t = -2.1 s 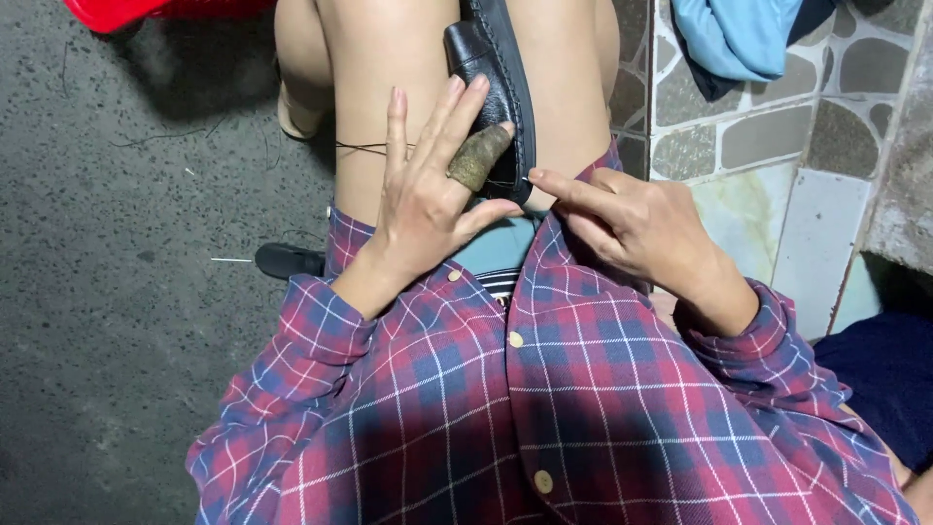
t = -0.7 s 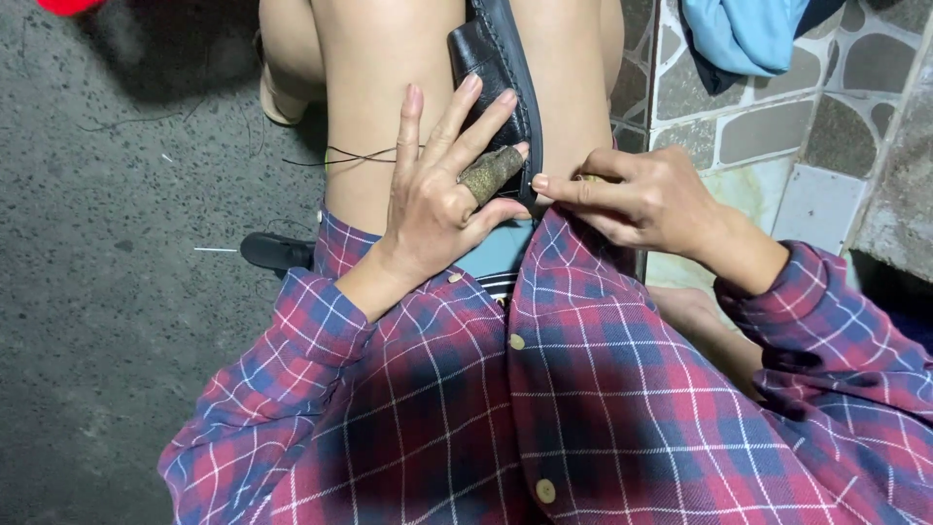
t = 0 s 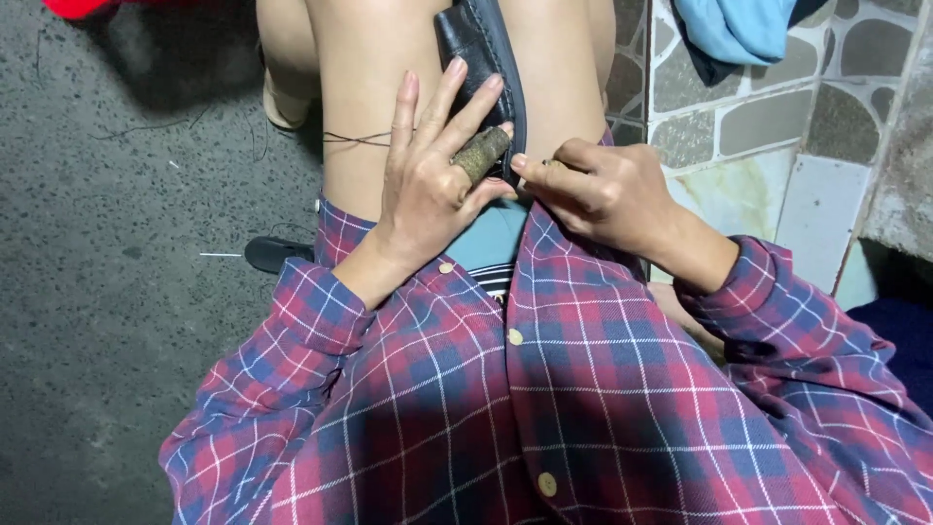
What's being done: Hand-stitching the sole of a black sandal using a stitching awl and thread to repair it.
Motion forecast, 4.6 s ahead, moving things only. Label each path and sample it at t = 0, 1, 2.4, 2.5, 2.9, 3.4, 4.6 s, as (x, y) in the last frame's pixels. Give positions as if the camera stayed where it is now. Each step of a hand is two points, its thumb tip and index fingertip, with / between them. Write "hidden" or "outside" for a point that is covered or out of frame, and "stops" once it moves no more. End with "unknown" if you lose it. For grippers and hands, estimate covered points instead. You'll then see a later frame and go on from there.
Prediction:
wooden-handled stitching awl: (554, 166) (549, 182) (537, 185) (538, 186) (544, 183) (546, 182) (586, 202)
black stitching thread: (362, 139) (360, 213) (341, 208) (340, 209) (351, 211) (353, 205) (393, 190)
left hand: (528, 189)/(510, 127) (501, 206)/(507, 203) (463, 212)/(456, 216) (467, 209)/(470, 215) (502, 212)/(509, 207) (477, 170)/(468, 184) (483, 207)/(469, 207)
right hand: (533, 181)/(517, 164) (540, 196)/(520, 184) (527, 198)/(504, 186) (529, 196)/(505, 184) (535, 194)/(513, 182) (539, 198)/(514, 185) (541, 203)/(547, 181)

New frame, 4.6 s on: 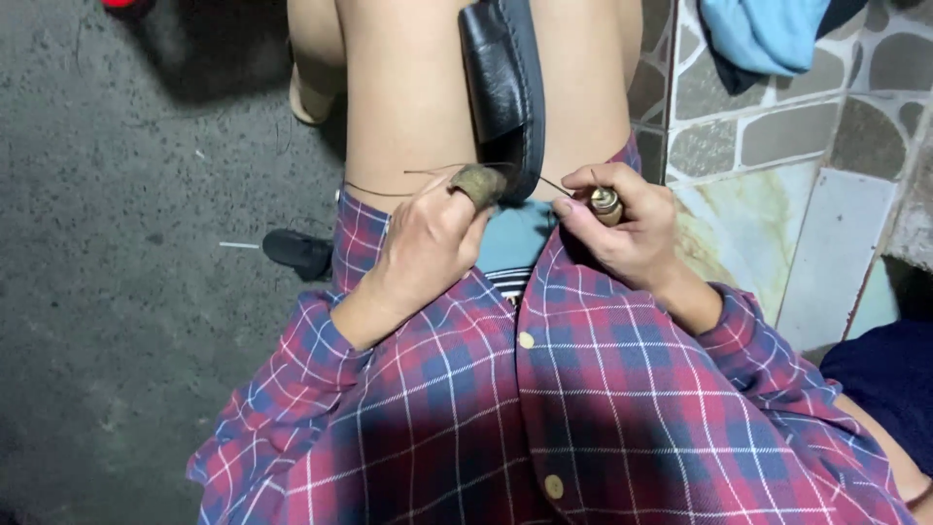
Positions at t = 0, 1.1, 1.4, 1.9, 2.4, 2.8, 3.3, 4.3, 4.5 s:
black leather sandal: (507, 85) (509, 82) (512, 80) (514, 84) (516, 79) (519, 60) (529, 109) (510, 73) (517, 77)
wooden-handled stitching awl: (604, 203) (558, 206) (667, 147) (602, 161) (601, 142) (599, 156) (604, 144) (585, 173) (589, 177)
black stitching thread: (415, 181) (378, 188) (561, 154) (614, 91) (491, 143) (533, 172) (546, 135) (429, 155) (377, 132)
left hand: (502, 202)/(488, 201) (505, 178)/(508, 202) (486, 172)/(487, 178) (513, 187)/(478, 202) (476, 139)/(478, 125) (488, 47)/(499, 62) outside/(604, 9) (359, 79)/(289, 7) (544, 218)/(523, 102)
right hand: (559, 202)/(566, 180) (554, 217)/(546, 192) (631, 163)/(624, 135) (562, 177)/(558, 139) (561, 182)/(555, 179) (562, 190)/(555, 186) (563, 179)/(560, 178) (586, 194)/(556, 152) (591, 197)/(553, 160)

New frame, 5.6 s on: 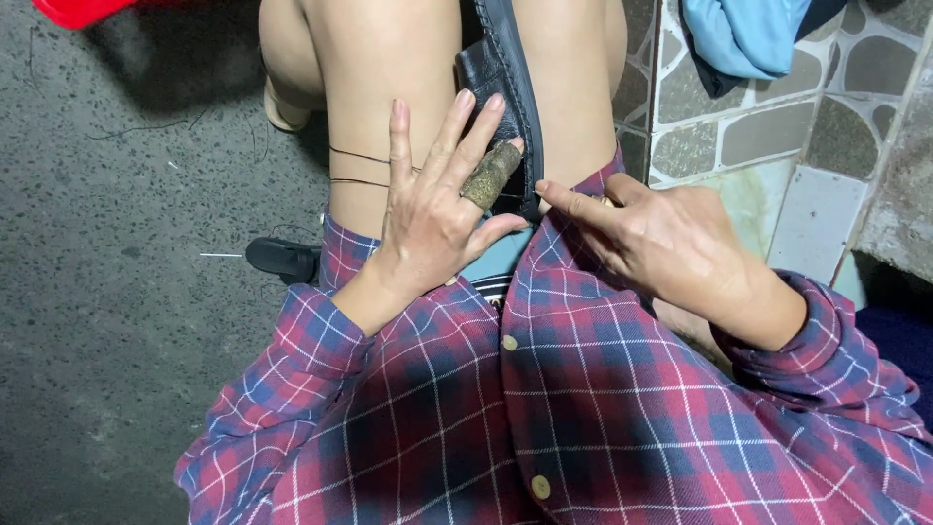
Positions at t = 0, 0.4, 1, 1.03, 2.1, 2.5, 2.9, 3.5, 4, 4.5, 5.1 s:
black leather sandal: (509, 99) (507, 97) (505, 97) (505, 98) (495, 108) (504, 106) (500, 109) (493, 107) stops
wooden-handled stitching awl: (598, 201) (587, 187) (563, 188) (563, 189) (564, 202) (604, 195) (663, 194) (644, 213) (648, 202) (638, 233) (566, 257)
black stitching thread: (362, 169) (362, 169) (362, 169) (362, 169) (361, 216) (365, 215) (552, 197) (415, 199) (411, 196) (529, 196) (390, 209)
left hand: (533, 230)/(527, 138) (536, 229)/(505, 168) (531, 221)/(477, 207) (528, 224)/(476, 212) (500, 193)/(483, 207) (508, 205)/(507, 174) (518, 195)/(518, 178) (489, 223)/(488, 204) (499, 235)/(498, 229) (498, 220)/(495, 208) (526, 216)/(521, 228)
right hand: (574, 228)/(543, 183) (575, 210)/(537, 188) (549, 208)/(528, 187) (548, 211)/(526, 191) (562, 214)/(530, 203) (584, 221)/(541, 185) (662, 236)/(609, 193) (629, 230)/(610, 208) (618, 211)/(613, 189) (596, 242)/(597, 229) (526, 252)/(520, 253)

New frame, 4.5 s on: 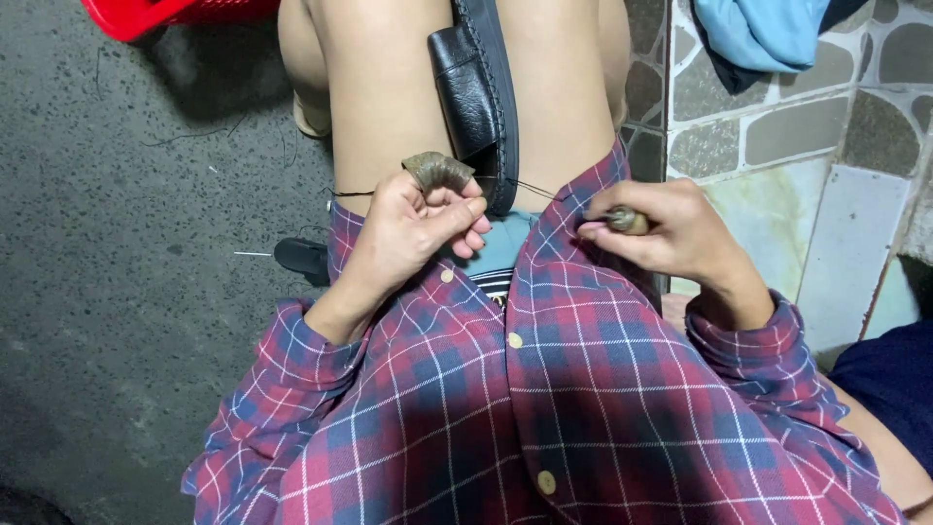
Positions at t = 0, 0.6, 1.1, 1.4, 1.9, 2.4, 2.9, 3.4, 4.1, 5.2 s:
black leather sandal: (480, 96) (477, 95) (474, 95) (474, 97) (480, 94) (480, 94) (442, 30) (466, 69) (457, 81) (489, 93)
wooden-handled stitching awl: (625, 220) (546, 241) (538, 212) (759, 121) (571, 171) (570, 169) (585, 156) (577, 150) (573, 165) (569, 183)
black stitching thread: (510, 181) (378, 190) (364, 193) (362, 194) (526, 160) (555, 97) (523, 83) (516, 75) hidden (344, 131)
left hand: (482, 205)/(481, 195) (511, 203)/(509, 216) (485, 190)/(493, 195) (467, 196)/(470, 196) (475, 188)/(469, 171) (483, 194)/(482, 202) (403, 68)/(407, 87) outside (461, 163)/(476, 154) (518, 229)/(501, 124)
right hand: (585, 231)/(584, 216) (508, 236)/(502, 236) (531, 222)/(518, 205) (815, 48)/(759, 49) (536, 184)/(532, 161) (528, 173)/(522, 164) (531, 183)/(529, 183) (523, 171)/(527, 180) (505, 202)/(510, 191) (571, 202)/(530, 170)

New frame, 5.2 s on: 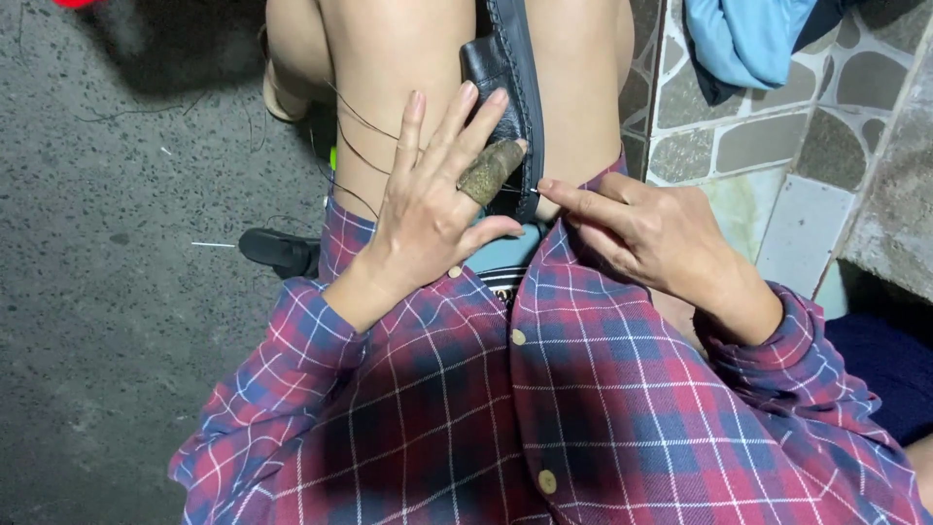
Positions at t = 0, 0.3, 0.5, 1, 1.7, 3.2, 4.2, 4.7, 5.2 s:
wooden-handled stitching awl: (586, 198) (600, 196) (611, 195) (588, 186) (571, 188) (574, 197) (628, 229) (580, 200) (576, 250)
black stitching thread: (367, 134) (367, 134) (367, 134) (367, 134) (367, 134) (366, 173) (550, 195) (373, 176) (385, 188)
left hand: (527, 239)/(526, 138) (536, 235)/(531, 137) (536, 237)/(534, 140) (544, 227)/(508, 181) (546, 219)/(490, 195) (500, 213)/(485, 216) (515, 184)/(516, 164) (469, 202)/(471, 208) (477, 219)/(492, 204)
right hand: (584, 217)/(549, 184) (585, 217)/(549, 180) (584, 223)/(550, 179) (583, 206)/(549, 186) (556, 200)/(535, 181) (565, 216)/(537, 198) (618, 238)/(591, 213) (547, 221)/(533, 174) (530, 256)/(539, 258)

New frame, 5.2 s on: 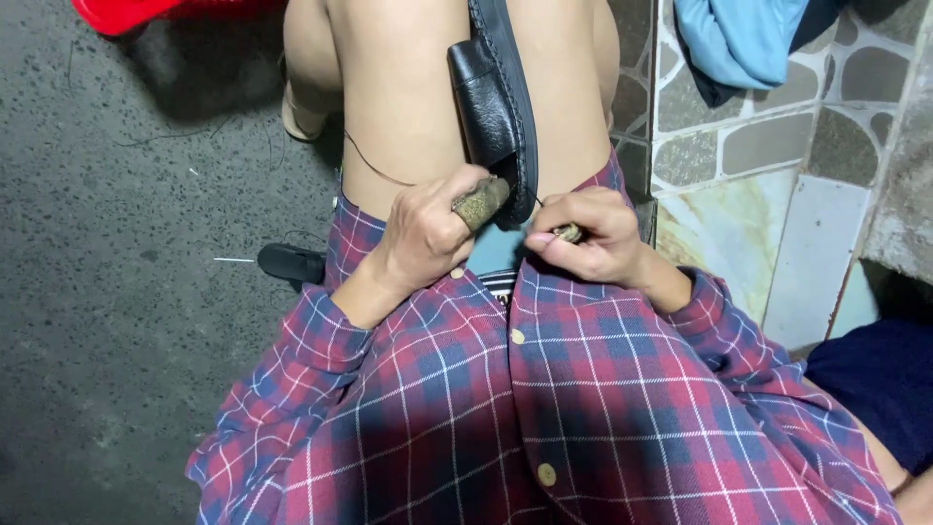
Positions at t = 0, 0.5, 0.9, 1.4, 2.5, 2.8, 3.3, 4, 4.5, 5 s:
black leather sandal: (496, 105) (494, 102) (486, 104) (469, 103) (448, 92) (448, 91) (446, 91) (452, 86) (435, 75) (433, 69)
wooden-handled stitching awl: (567, 232) (836, 177) (577, 218) (524, 179) (505, 178) (508, 200) (498, 206) (478, 194) hidden hidden
black stitching thread: (379, 172) (392, 172) (387, 176) (370, 154) (369, 186) (372, 184) (375, 183) (385, 178) (371, 175) (365, 174)
left hand: (473, 211)/(487, 195) (502, 214)/(489, 177) (527, 210)/(517, 203) (446, 200)/(450, 200) (459, 217)/(421, 239) (455, 216)/(429, 233) (454, 216)/(425, 234) (468, 203)/(424, 230) (445, 194)/(414, 226) (450, 198)/(411, 232)
right hand: (523, 240)/(532, 242) (763, 155)/(788, 146) (524, 246)/(524, 232) (486, 206)/(489, 177) (496, 195)/(473, 150) (489, 215)/(461, 169) (493, 219)/(463, 183) (486, 210)/(453, 181) (461, 196)/(434, 179) (455, 196)/(433, 178)

